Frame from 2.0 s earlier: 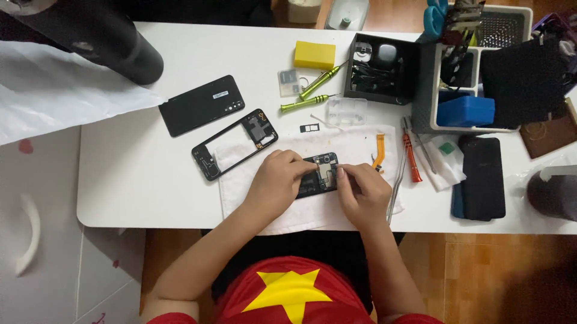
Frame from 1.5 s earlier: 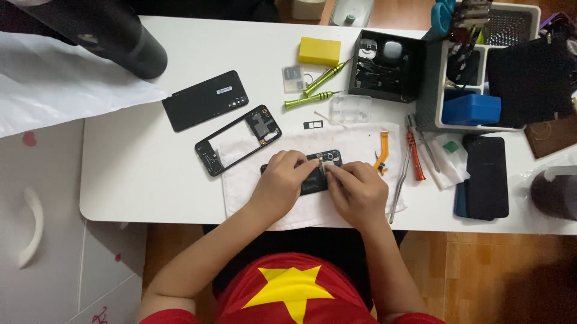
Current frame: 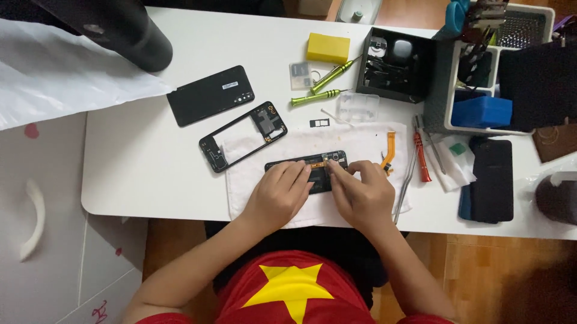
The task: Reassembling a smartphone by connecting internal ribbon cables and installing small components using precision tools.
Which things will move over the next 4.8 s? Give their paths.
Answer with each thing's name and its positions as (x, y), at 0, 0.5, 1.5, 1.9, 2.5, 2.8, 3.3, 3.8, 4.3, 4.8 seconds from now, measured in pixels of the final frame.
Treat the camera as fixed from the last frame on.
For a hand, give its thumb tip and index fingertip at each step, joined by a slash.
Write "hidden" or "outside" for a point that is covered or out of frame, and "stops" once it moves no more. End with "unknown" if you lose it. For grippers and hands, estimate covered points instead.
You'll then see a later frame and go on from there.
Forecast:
left hand: (310, 180)/(311, 166) (310, 181)/(310, 166) (321, 196)/(324, 165) (321, 194)/(322, 164) (321, 194)/(319, 162) (321, 194)/(318, 162) (319, 193)/(317, 159) (323, 194)/(321, 160) (324, 188)/(322, 159) (314, 165)/(319, 155)
right hand: (337, 173)/(331, 162) (328, 173)/(328, 169) (341, 168)/(337, 163) (337, 170)/(334, 165) (345, 168)/(337, 164) (340, 171)/(331, 162) (333, 171)/(332, 167) (344, 162)/(335, 156) (342, 167)/(335, 157) (339, 167)/(335, 156)

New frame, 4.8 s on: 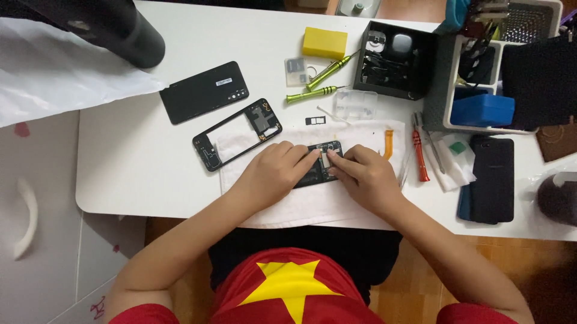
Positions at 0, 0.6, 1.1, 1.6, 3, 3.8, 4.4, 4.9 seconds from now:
left hand: (308, 164)/(314, 153) (304, 153)/(311, 154) stops
right hand: (335, 165)/(331, 154) (335, 165)/(330, 156) (335, 164)/(330, 157) (335, 165)/(330, 157) (333, 164)/(324, 152) (323, 173)/(320, 153) (324, 175)/(323, 159) (325, 159)/(326, 159)

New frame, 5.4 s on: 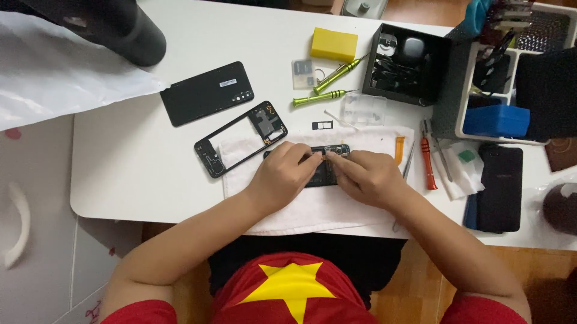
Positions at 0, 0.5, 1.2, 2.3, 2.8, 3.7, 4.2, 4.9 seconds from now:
orange ribbon cable: (323, 157) hidden hidden (317, 154) (294, 162) (298, 158) (301, 155) (278, 173)
left hand: (315, 159)/(319, 156) (312, 156)/(317, 154) (313, 154)/(317, 151) (312, 154)/(318, 149) (266, 192)/(265, 179) (265, 191)/(268, 186) (263, 192)/(262, 194) (263, 191)/(268, 187)
right hand: (338, 165)/(329, 155) (332, 164)/(332, 164) (337, 160)/(325, 155) (329, 162)/(330, 163) (314, 168)/(303, 163) (289, 185)/(279, 179) (279, 183)/(282, 185) (285, 175)/(281, 172)

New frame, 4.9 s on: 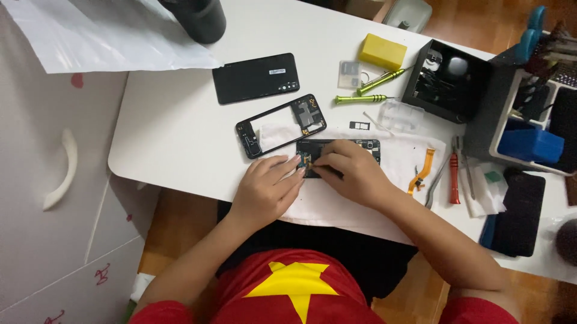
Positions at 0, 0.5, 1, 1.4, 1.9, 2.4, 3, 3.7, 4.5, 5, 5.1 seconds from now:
orange ribbon cable: (312, 164) (311, 165) (324, 160) (335, 157) (348, 152) hidden hidden (346, 153) (352, 152) (333, 159) (329, 161)
right hand: (319, 167)/(316, 163) (318, 169)/(316, 164) (316, 165)/(315, 164) (315, 177)/(317, 174) (312, 178)/(313, 173) (321, 168)/(315, 164) (320, 169)/(314, 165) (313, 180)/(316, 177) (319, 176)/(319, 176) (322, 169)/(319, 162) (320, 170)/(320, 162)

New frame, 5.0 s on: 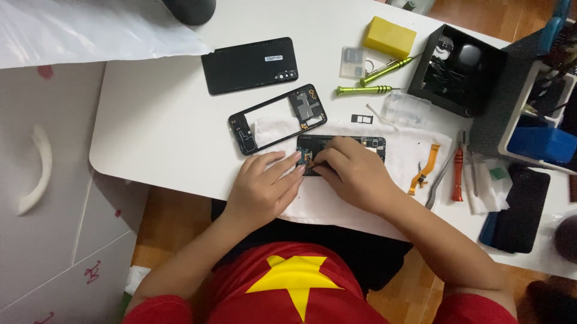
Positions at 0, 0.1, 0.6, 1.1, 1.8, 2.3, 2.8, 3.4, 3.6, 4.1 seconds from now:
orange ribbon cable: (333, 156) (329, 157) (310, 163) (348, 156) stops
orange ribbon cable: (429, 167) (429, 167) (429, 167) (429, 167) (428, 169) (423, 173) (418, 187) (337, 167) (337, 168) (353, 166)
left hand: (297, 177)/(302, 170) (297, 177)/(302, 171) (296, 177)/(302, 170) (298, 178)/(301, 171) (300, 179)/(307, 171) (299, 180)/(304, 171) (295, 181)/(294, 173) (297, 185)/(301, 176) (310, 185)/(315, 167) (341, 171)/(353, 160)
right hand: (321, 166)/(319, 159) (319, 167)/(319, 158) (320, 163)/(320, 158) (472, 123)/(484, 136) (438, 162)/(441, 140) (440, 153)/(442, 149) (437, 190)/(444, 190) (363, 179)/(367, 165) (360, 179)/(364, 165) (362, 170)/(361, 159)

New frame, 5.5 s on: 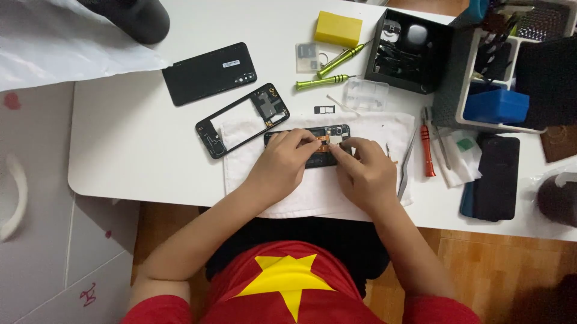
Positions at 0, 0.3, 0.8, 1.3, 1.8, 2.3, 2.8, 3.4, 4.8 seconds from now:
orange ribbon cable: (323, 148) (321, 148) (309, 148) (309, 147) (319, 146) (304, 148) (285, 160) (303, 150) (303, 150)
small flex cable component: (389, 155) (389, 155) (389, 155) (389, 155) (389, 155) (389, 155) (389, 155) (389, 155) (329, 159)
left hand: (302, 149)/(319, 145) (305, 150)/(320, 144) (314, 155)/(321, 148) (313, 155)/(320, 147) (310, 156)/(317, 144) (265, 178)/(269, 168) (266, 176)/(271, 166) (271, 178)/(273, 163) (311, 194)/(315, 183)
right hand: (343, 154)/(332, 146) (341, 157)/(327, 147) (340, 152)/(331, 148) (347, 159)/(332, 148) (340, 154)/(334, 154) (293, 177)/(278, 167) (287, 175)/(280, 171) (352, 167)/(349, 161) (340, 164)/(337, 167)

